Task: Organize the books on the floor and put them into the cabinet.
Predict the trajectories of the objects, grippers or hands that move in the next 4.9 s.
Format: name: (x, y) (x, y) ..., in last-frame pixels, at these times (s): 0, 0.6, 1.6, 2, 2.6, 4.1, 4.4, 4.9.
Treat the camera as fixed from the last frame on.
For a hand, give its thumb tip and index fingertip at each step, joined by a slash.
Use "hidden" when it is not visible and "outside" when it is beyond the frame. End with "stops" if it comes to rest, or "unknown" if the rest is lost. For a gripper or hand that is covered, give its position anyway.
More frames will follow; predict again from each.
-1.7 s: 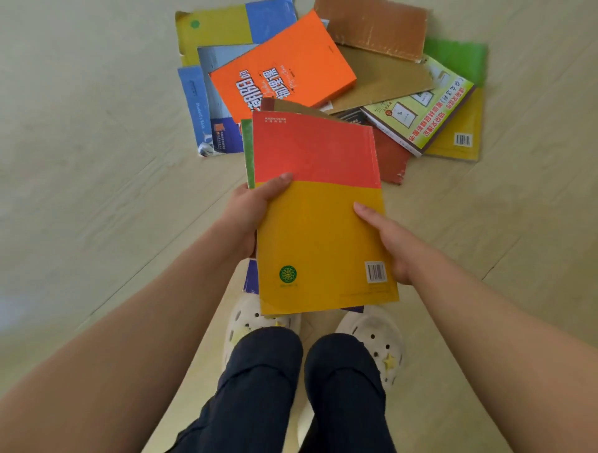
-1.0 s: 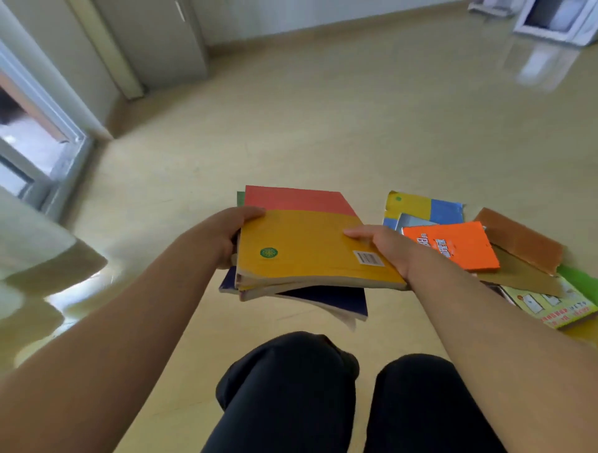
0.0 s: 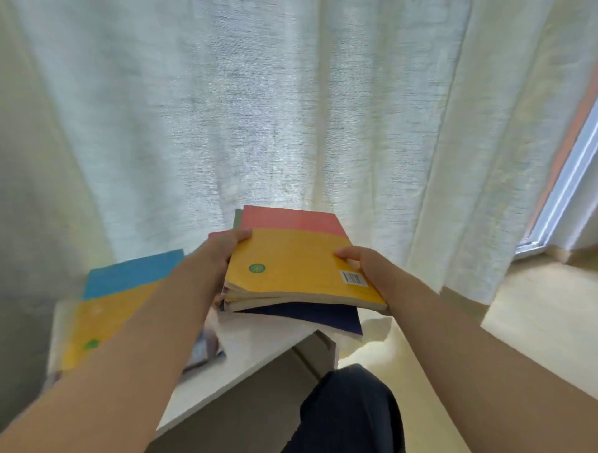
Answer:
stack of books with red and yellow top cover: (294, 262) (146, 295) hidden hidden hidden hidden hidden hidden
left hand: (253, 232)/(257, 242) (115, 292)/(96, 283) outside outside outside outside outside unknown
right hand: (332, 253)/(331, 264) (184, 298)/(190, 275) outside unknown

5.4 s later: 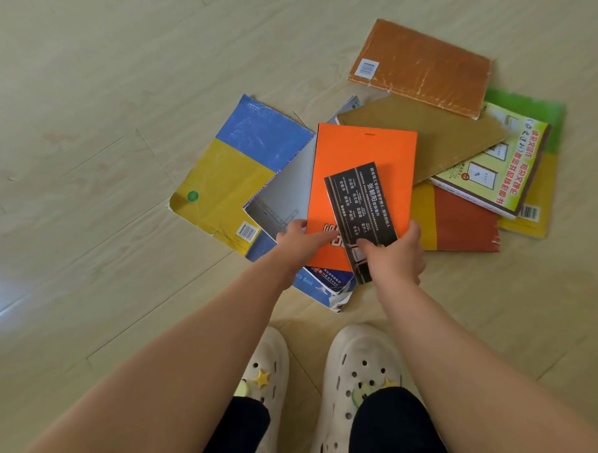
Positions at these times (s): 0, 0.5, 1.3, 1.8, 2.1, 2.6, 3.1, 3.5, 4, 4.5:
bright orange book: (362, 196) (347, 229) (370, 234) (368, 236) (375, 235) (380, 234) (351, 312) (380, 230) (374, 111) (273, 243)
black printed leaflet: (362, 219) (361, 230) (398, 239) (391, 245) (394, 245) (392, 248) (363, 314) (372, 256) (408, 132) (291, 257)
grey and blue math textbook: (285, 196) (285, 196) (315, 197) (318, 193) (319, 197) (308, 186) (360, 188) (271, 217) (265, 215) (255, 167)
blue student's book: (313, 285) (313, 285) (313, 285) (309, 296) (307, 295) (266, 269) (347, 295) (263, 307) (265, 306) hidden
yellow and blue book: (240, 173) (240, 173) (244, 191) (268, 208) (276, 207) (261, 295) hidden hidden hidden hidden
left hand: (335, 225)/(307, 222) (327, 227)/(286, 229) (297, 243)/(287, 227) (309, 232)/(297, 231) (336, 233)/(313, 226) (292, 185)/(275, 195) (302, 217)/(305, 219) (220, 254)/(221, 248) (217, 256)/(216, 250) (249, 240)/(225, 254)
right hand: (360, 235)/(406, 222) (361, 238)/(361, 253) (386, 248)/(387, 269) (369, 252)/(367, 265) (370, 247)/(366, 267) (370, 255)/(373, 280) (371, 287)/(369, 289) (356, 266)/(378, 264) (379, 169)/(407, 157) (281, 269)/(314, 263)

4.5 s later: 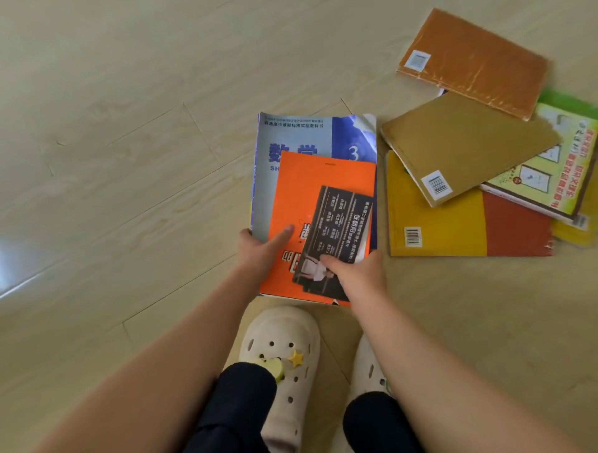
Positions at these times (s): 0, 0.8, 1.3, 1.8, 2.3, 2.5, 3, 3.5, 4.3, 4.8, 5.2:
bright orange book: (320, 227) (324, 229) (320, 229) (322, 230) (138, 253) hidden hidden hidden hidden hidden hidden
black printed leaflet: (334, 243) (333, 238) (316, 221) (303, 217) hidden hidden hidden hidden hidden hidden hidden
left hand: (291, 222)/(262, 235) (302, 233)/(251, 227) (302, 234)/(260, 227) (297, 236)/(276, 239) outside/(29, 297) unknown
right hand: (321, 254)/(352, 252) (330, 264)/(363, 257) (341, 255)/(352, 252) (338, 264)/(352, 263) (198, 331)/(286, 288) unknown

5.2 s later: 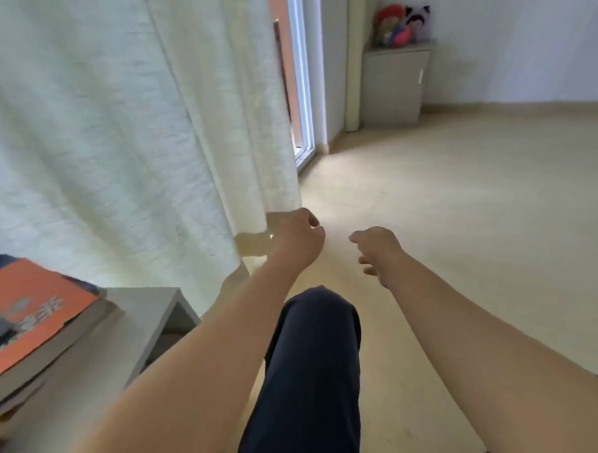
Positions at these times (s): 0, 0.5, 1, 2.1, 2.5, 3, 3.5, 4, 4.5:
left hand: (317, 224)/(316, 221) (583, 349)/(587, 357) outside outside outside outside outside outside outside
right hand: (352, 236)/(354, 240) outside outside outside outside outside outside outside outside

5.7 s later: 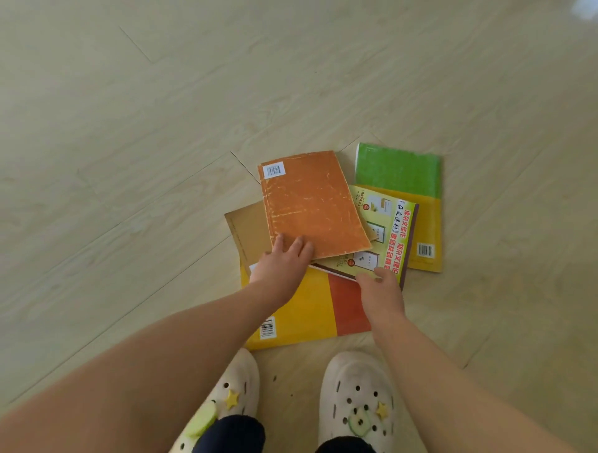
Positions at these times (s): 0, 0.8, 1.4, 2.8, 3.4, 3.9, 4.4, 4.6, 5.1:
worn orange-brown book: (311, 205) (313, 251) (345, 233) (362, 254) (323, 225) (279, 253) (260, 203) (262, 200) (264, 201)
tan book: (257, 234) (281, 250) (359, 263) (365, 290) (334, 260) (325, 277) (307, 216) stops
light green illustrated book: (374, 234) (370, 230) (370, 230) (363, 245) (290, 225) (297, 235) (281, 190) (284, 183) (286, 184)
yellow and dark red book: (313, 304) (313, 304) (313, 304) (279, 297) (258, 253) (251, 270) (219, 222) stops
green and yellow book: (402, 201) (402, 201) (402, 201) (402, 201) (402, 201) (402, 201) (402, 201) (387, 176) (385, 152)
left hand: (288, 269)/(308, 237) (254, 248)/(219, 246) (282, 233)/(253, 214) (289, 248)/(284, 238) (243, 231)/(253, 228) (264, 273)/(243, 270) (254, 235)/(234, 241) (253, 235)/(235, 241) (253, 239)/(237, 245)
right hand: (361, 268)/(370, 265) (306, 312)/(310, 315) (368, 262)/(369, 260) (338, 290)/(330, 301) (321, 256)/(322, 266) (301, 289)/(306, 289) (363, 219)/(379, 210) (381, 221)/(410, 232) (393, 186)/(396, 173)

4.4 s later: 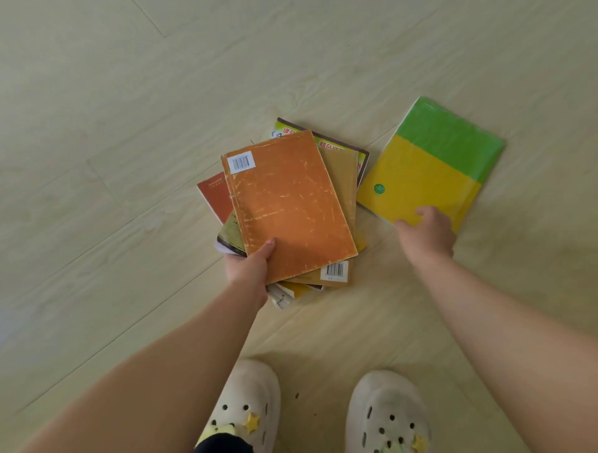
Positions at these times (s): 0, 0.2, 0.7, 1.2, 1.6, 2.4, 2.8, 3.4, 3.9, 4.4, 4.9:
worn orange-brown book: (288, 207) (288, 206) (289, 206) (252, 219) (252, 226) outside hidden hidden hidden hidden hidden
tan book: (336, 215) (339, 213) (340, 214) (331, 257) (323, 294) outside hidden hidden hidden hidden hidden
light green illustrated book: (308, 187) (312, 179) (314, 179) (230, 235) (221, 241) hidden hidden hidden hidden hidden hidden
yellow and dark red book: (238, 219) (239, 213) (239, 213) (217, 199) (210, 206) hidden hidden hidden hidden hidden hidden
green and yellow book: (431, 170) (432, 171) (436, 147) (299, 198) (300, 208) outside hidden hidden hidden hidden hidden
left hand: (277, 237)/(254, 241) (276, 236)/(255, 241) (276, 240)/(258, 245) (209, 224)/(255, 237) (267, 241)/(258, 252) outside unknown
right hand: (401, 221)/(419, 210) (421, 223)/(453, 235) (442, 185)/(446, 170) (335, 243)/(337, 246) (324, 238)/(359, 231) outside unknown

